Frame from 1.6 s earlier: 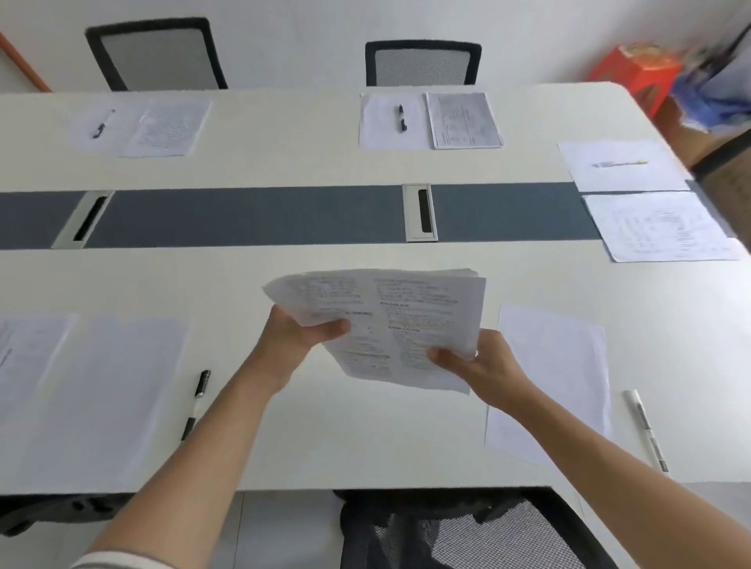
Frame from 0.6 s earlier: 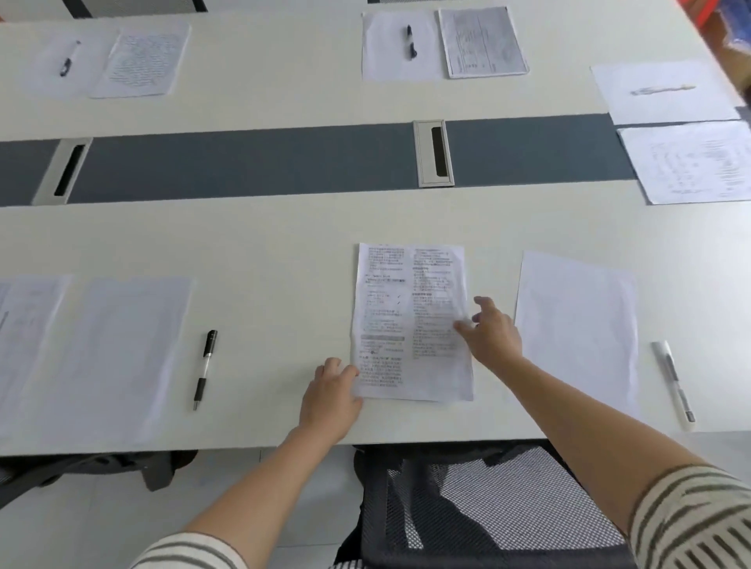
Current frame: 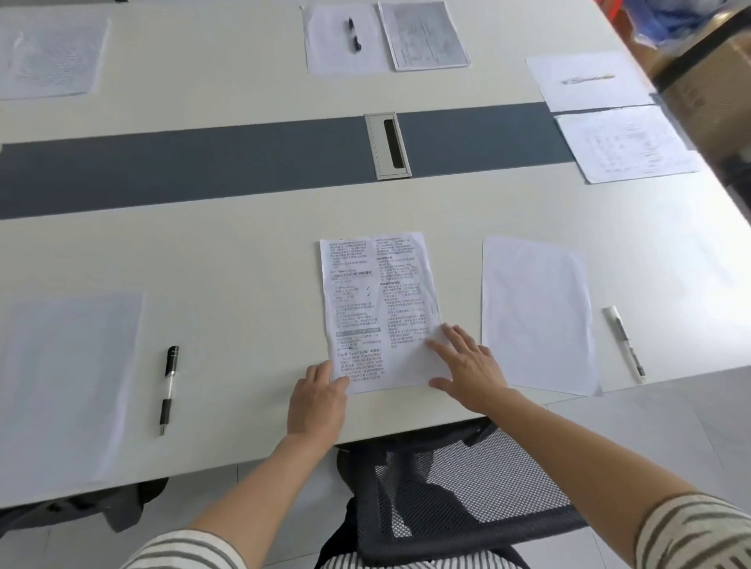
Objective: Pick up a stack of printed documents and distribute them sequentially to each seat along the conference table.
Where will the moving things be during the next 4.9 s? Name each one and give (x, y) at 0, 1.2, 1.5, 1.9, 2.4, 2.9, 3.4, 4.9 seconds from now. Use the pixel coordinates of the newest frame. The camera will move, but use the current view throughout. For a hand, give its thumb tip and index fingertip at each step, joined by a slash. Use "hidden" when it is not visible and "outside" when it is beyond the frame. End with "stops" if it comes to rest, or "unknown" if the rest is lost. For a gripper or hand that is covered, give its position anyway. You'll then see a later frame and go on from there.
two-column printed document: (381, 311) (370, 311) (369, 299) stops
blank white sheet: (537, 313) (508, 297) (505, 297) (503, 298) (503, 298) (503, 298) (503, 298) hidden
white pen: (627, 343) (627, 343) (627, 343) (616, 339) (489, 279) (491, 295) (491, 295) hidden
left hand: (333, 421)/(339, 404) (417, 374)/(406, 346) (416, 376)/(405, 346) (414, 377)/(405, 346) (410, 376)/(403, 345) (412, 377)/(403, 345) (414, 376)/(403, 346) outside
right hand: (428, 375)/(427, 335) (488, 360)/(489, 314) (489, 355)/(492, 310) (616, 345)/(614, 339) (493, 286)/(491, 280) (481, 346)/(497, 308) (479, 341)/(499, 299) outside

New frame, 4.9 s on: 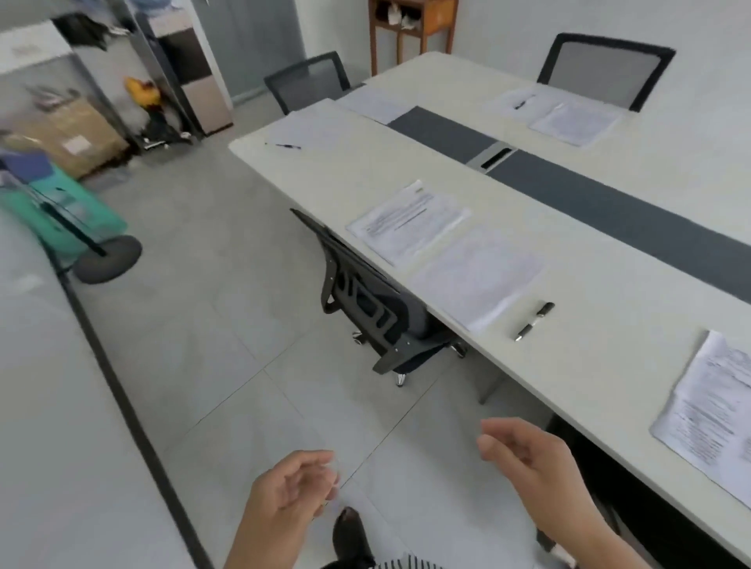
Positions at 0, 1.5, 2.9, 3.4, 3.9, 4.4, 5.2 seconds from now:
printed document with yellow mark: (407, 222) (407, 222) (415, 198) (409, 216) (407, 219) (400, 217) (400, 217)
blank white sheet: (479, 277) (479, 277) (479, 277) (479, 277) (481, 275) (464, 253) (460, 256)
thick black and clear pen: (535, 321) (535, 321) (535, 321) (535, 321) (535, 321) (535, 321) (522, 281)
left hand: (330, 477)/(338, 465) (356, 159)/(360, 161) (392, 168)/(396, 166) (365, 205)/(374, 197) (366, 222)/(386, 211) (358, 217)/(379, 208) (371, 225)/(388, 210)
right hand: (479, 445)/(477, 436) (401, 196)/(403, 191) (428, 198)/(427, 200) (419, 216)/(419, 220) (436, 265)/(468, 258) (426, 244)/(455, 236) (507, 279)/(513, 284)

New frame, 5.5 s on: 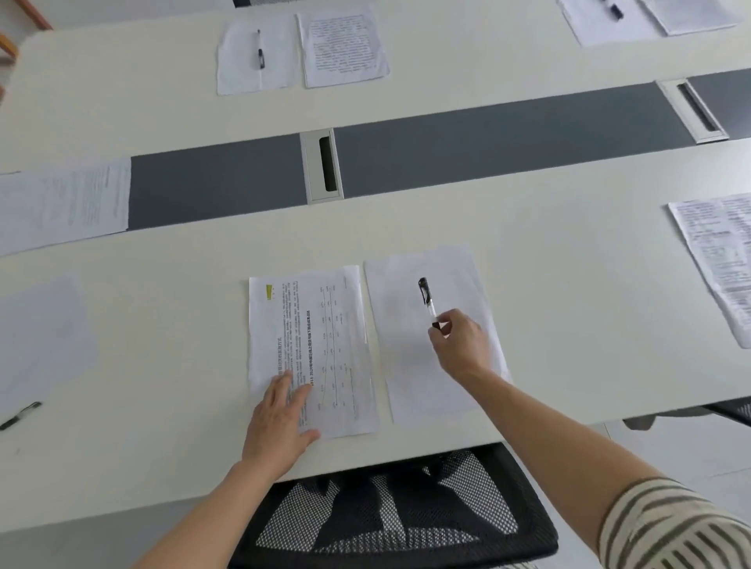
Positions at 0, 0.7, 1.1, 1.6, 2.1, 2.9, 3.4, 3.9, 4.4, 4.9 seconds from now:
thick black and clear pen: (432, 310) (432, 328) stops
left hand: (321, 424)/(307, 374) (315, 424)/(299, 376) (316, 422)/(300, 375) (281, 413)/(282, 398) outside outside outside outside outside outside
right hand: (436, 328)/(439, 322) (426, 382)/(449, 339) (424, 383)/(446, 339) (415, 372)/(422, 365) (330, 555)/(324, 553) outside outside outside outside outside

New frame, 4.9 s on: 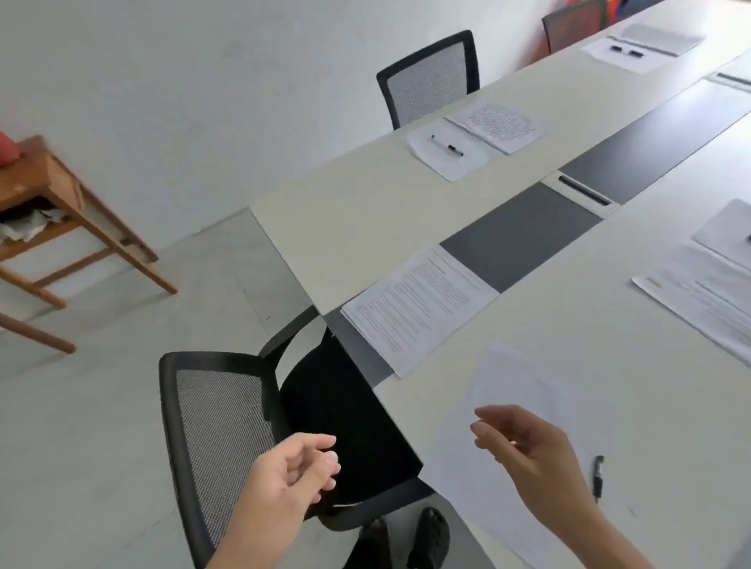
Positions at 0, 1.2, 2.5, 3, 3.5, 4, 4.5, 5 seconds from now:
single-column printed document: (419, 309) (412, 301) (419, 282) (411, 287) (400, 289) (395, 283) stops
blank white sheet: (510, 452) (510, 452) (510, 452) (510, 452) (510, 452) (510, 452) (471, 390) (463, 365)
left hand: (331, 462)/(339, 449) (381, 308)/(388, 297) (349, 286)/(351, 280) (363, 312)/(363, 292) (351, 310)/(352, 291) (382, 335)/(387, 314) (392, 386)/(389, 377) (407, 391)/(413, 363)
right hand: (477, 429)/(474, 421) (437, 337)/(452, 339) (426, 295)/(435, 296) (430, 308)/(453, 297) (401, 325)/(414, 305) (467, 386)/(488, 350) (451, 399)/(476, 358) (439, 371)/(470, 340)

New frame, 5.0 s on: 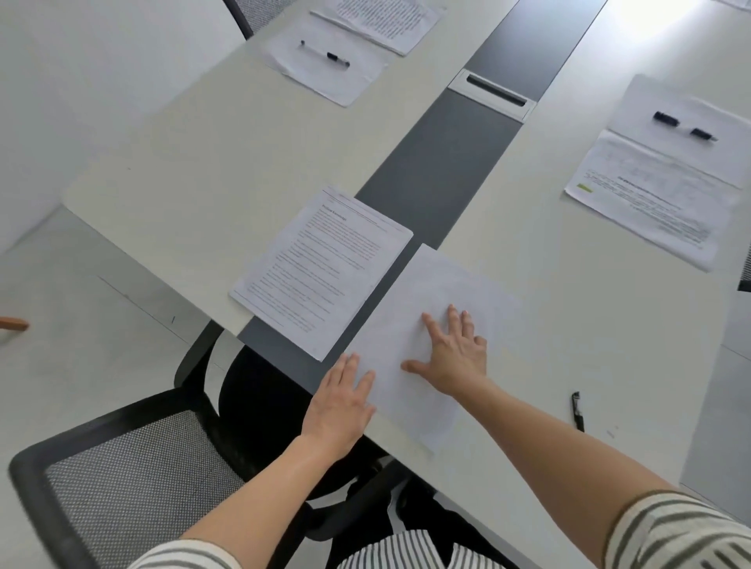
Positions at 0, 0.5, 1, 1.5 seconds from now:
slim black-capped pen: (578, 418) (582, 440) (433, 337) (423, 337)
right hand: (402, 362)/(426, 312) (578, 424)/(593, 412) (430, 332)/(438, 330) (420, 332)/(433, 333)

